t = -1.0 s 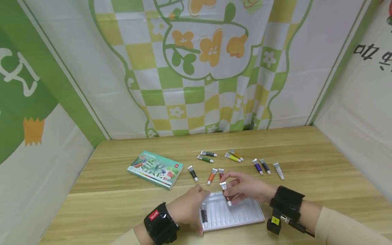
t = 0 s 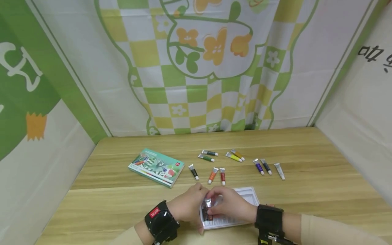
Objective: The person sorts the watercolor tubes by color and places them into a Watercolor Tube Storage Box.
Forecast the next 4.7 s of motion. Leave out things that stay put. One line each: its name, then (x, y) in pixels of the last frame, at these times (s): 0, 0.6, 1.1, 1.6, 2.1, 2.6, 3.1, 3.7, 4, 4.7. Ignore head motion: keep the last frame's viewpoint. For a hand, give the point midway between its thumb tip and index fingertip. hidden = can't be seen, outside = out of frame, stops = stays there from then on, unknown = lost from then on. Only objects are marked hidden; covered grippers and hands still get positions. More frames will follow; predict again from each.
white paint tube: (280, 171) (280, 171) (280, 171) (280, 171) (280, 171) (280, 171) (280, 171) (261, 171) (237, 186) (215, 210)
right hand: (202, 205) (203, 212) (203, 214) (209, 211) (233, 185) (268, 164) (268, 168) (251, 168) (228, 180) (207, 202)

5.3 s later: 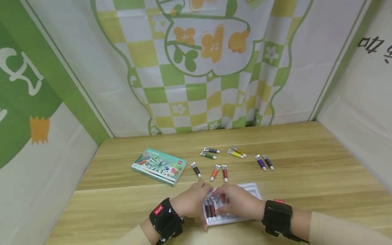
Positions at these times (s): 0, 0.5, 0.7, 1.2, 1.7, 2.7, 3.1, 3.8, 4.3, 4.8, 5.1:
black paint tube: (196, 169) (196, 169) (196, 169) (196, 169) (196, 169) (195, 171) (202, 164) (224, 196) (223, 203) stops
right hand: (209, 204) (212, 210) (213, 212) (216, 208) (206, 171) (188, 168) (193, 161) (214, 187) (214, 196) stops

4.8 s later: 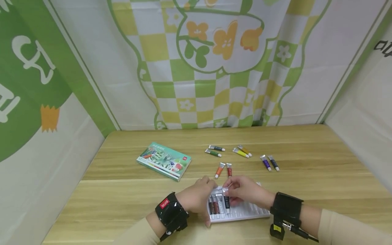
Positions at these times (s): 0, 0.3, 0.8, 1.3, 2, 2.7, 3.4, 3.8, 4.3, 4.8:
dark blue paint tube: (274, 163) (274, 163) (274, 163) (274, 163) (274, 163) (274, 163) (275, 164) (259, 170) (233, 200) (231, 206)
right hand: (219, 191) (218, 192) (218, 200) (218, 205) (225, 203) (262, 157) (262, 160) (248, 164) (223, 189) (221, 197)

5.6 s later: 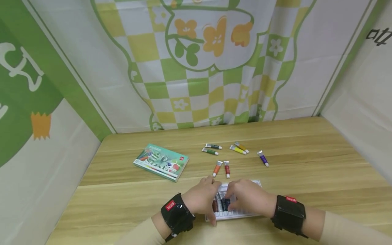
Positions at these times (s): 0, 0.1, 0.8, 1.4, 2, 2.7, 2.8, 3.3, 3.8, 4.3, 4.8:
purple paint tube: (263, 159) (263, 159) (263, 159) (263, 160) (260, 159) (241, 191) (238, 195) (234, 202) stops
right hand: (221, 203) (221, 203) (232, 182) (253, 156) (251, 157) (230, 183) (228, 187) (224, 194) (224, 195) (226, 201) (226, 203)

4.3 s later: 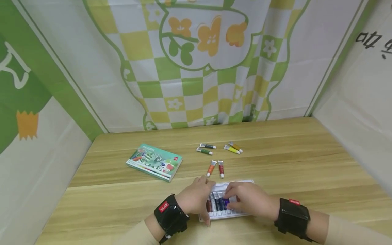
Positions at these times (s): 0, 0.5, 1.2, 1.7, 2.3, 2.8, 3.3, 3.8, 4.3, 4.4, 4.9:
red paint tube: (221, 169) (221, 169) (221, 169) (221, 169) (221, 171) (223, 170) (227, 168) (233, 193) (232, 201) stops
right hand: (219, 202) (219, 203) (219, 201) (216, 177) (209, 162) (211, 165) (215, 165) (220, 186) (221, 193) (221, 193) (223, 199)

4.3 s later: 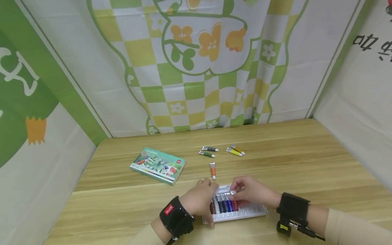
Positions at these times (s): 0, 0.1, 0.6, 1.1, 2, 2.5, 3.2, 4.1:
orange paint tube: (213, 171) (213, 171) (213, 171) (213, 171) (213, 171) (213, 172) (216, 171) (239, 198)
right hand: (224, 195) (224, 195) (226, 200) (227, 204) (218, 188) (205, 164) (205, 165) (229, 188)

